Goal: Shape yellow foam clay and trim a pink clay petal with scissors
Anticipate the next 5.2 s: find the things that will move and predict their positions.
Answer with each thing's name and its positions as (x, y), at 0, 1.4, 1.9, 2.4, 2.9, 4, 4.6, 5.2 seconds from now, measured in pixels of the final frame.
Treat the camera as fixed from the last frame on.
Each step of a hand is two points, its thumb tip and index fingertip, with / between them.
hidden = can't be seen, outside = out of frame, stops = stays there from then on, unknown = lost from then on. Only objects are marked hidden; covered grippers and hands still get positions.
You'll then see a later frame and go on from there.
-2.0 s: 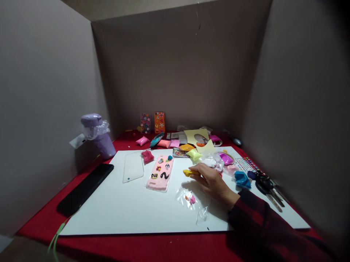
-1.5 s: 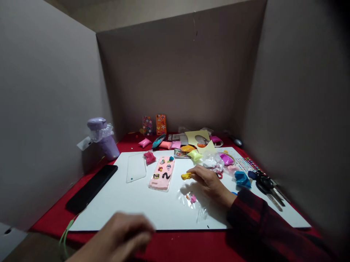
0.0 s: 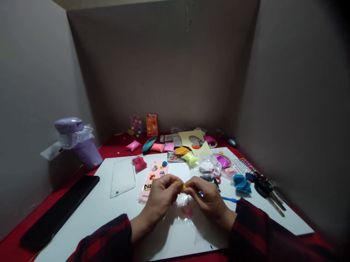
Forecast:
yellow foam clay: (183, 187) (190, 184) (190, 184) (189, 185) (190, 186) (188, 189) (192, 185) (185, 184)
black smartphone: (63, 210) (63, 210) (67, 205) (56, 215) stops
left hand: (183, 181)/(183, 188) (83, 193)/(77, 177) (84, 194)/(80, 181) (56, 198)/(61, 184) (33, 233)/(45, 217) (183, 219)/(178, 223) (191, 195)/(193, 188) (181, 185)/(183, 194)
right hand: (187, 188)/(185, 191) (192, 187)/(185, 179) (191, 187)/(185, 179) (192, 187)/(184, 180) (191, 188)/(184, 181) (193, 191)/(183, 185) (189, 186)/(188, 173) (188, 192)/(184, 180)

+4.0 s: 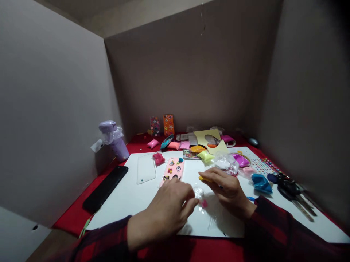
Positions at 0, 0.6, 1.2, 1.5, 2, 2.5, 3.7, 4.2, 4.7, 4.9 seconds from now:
black smartphone: (107, 188) (107, 188) (107, 188) (107, 188) (107, 188) (107, 188) (107, 188) (107, 188) (110, 184) (114, 185)
left hand: (197, 200)/(194, 204) (205, 185)/(207, 180) (196, 176)/(198, 184) (199, 170)/(203, 167) (114, 180)/(118, 169) (114, 178)/(118, 170) (105, 188)/(111, 177) unknown
right hand: (206, 180)/(198, 174) (203, 176)/(203, 166) (202, 182)/(199, 171) (204, 180)/(201, 174) (205, 182)/(204, 177) stops

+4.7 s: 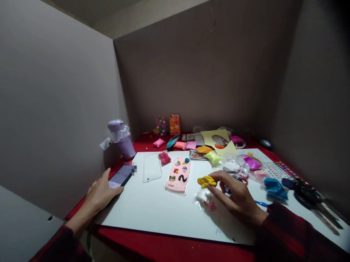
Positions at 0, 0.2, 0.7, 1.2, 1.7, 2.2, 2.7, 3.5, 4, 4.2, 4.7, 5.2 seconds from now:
yellow foam clay: (207, 181) (207, 181) (207, 182) (205, 182) (203, 173) (208, 177) (208, 180) (206, 182) (208, 178) (207, 179) (210, 177) (210, 181)
left hand: (121, 183)/(110, 168) (125, 185)/(113, 169) (124, 187)/(114, 172) (210, 184)/(205, 169) (209, 172)/(208, 175) (216, 178)/(214, 176) (209, 174)/(207, 183) (211, 176)/(209, 182) (213, 179)/(211, 179) (208, 175)/(205, 181) (205, 171)/(211, 181) (207, 172)/(203, 182)
right hand: (212, 185)/(210, 180) (212, 186)/(210, 180) (212, 187)/(209, 181) (215, 186)/(209, 187) (211, 181)/(210, 174) (215, 177)/(213, 180) (209, 185)/(208, 178) (210, 189)/(207, 178) (216, 180)/(213, 181) (213, 185)/(211, 179) (217, 178)/(215, 180) (209, 190)/(208, 175)

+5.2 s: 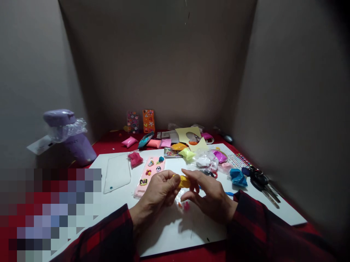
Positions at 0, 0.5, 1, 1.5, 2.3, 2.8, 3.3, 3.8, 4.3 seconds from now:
left hand: (182, 173)/(177, 184) (186, 177)/(183, 175) (181, 174)/(181, 181) (183, 176)/(182, 179) (187, 180)/(192, 178) (184, 176)/(187, 184) (176, 169)/(185, 188) (181, 172)/(180, 189) (176, 169)/(184, 184)
right hand: (184, 193)/(182, 176) (190, 178)/(186, 180) (187, 184)/(184, 179) (188, 181)/(182, 180) (190, 182)/(182, 180) (185, 189)/(181, 174) (184, 191)/(180, 179) (184, 189)/(183, 177) (186, 187)/(182, 178)

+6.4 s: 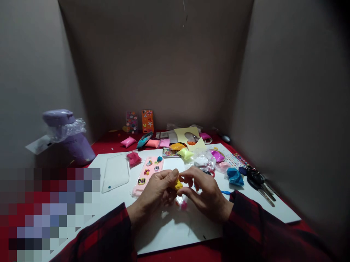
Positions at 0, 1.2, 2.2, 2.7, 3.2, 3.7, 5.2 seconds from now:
yellow foam clay: (178, 185) (181, 184) (177, 179) (180, 175) (181, 176) (180, 176) (176, 180)
clear bag of white clay: (203, 160) (198, 154) (200, 158) stops
small bag of light pink clay: (223, 167) (223, 167) (223, 167) (223, 167) (222, 165) (235, 158) (224, 165)
left hand: (177, 169)/(179, 183) (186, 180)/(190, 185) (181, 177)/(185, 179) (183, 173)/(186, 175) (182, 172)/(184, 175) (182, 172)/(184, 175) (175, 180)/(183, 182)
right hand: (180, 188)/(179, 178) (208, 155)/(207, 158) (222, 142)/(217, 140) (249, 147)/(244, 151) (225, 165)/(224, 163) (238, 153)/(240, 157) (256, 140)/(249, 147)

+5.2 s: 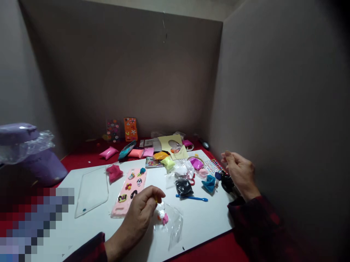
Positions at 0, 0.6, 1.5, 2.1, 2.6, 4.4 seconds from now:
black-handled scissors: (229, 185) (229, 185) (228, 172) (222, 179) hidden hidden
left hand: (156, 198)/(164, 199) (153, 203)/(156, 207) (161, 191)/(163, 191) (158, 188)/(158, 199) (157, 187)/(157, 198) (154, 186)/(156, 200)
right hand: (226, 152)/(222, 157) (242, 149)/(231, 153) (229, 163)/(223, 161) (210, 157)/(207, 159) (199, 160)/(196, 160) unknown

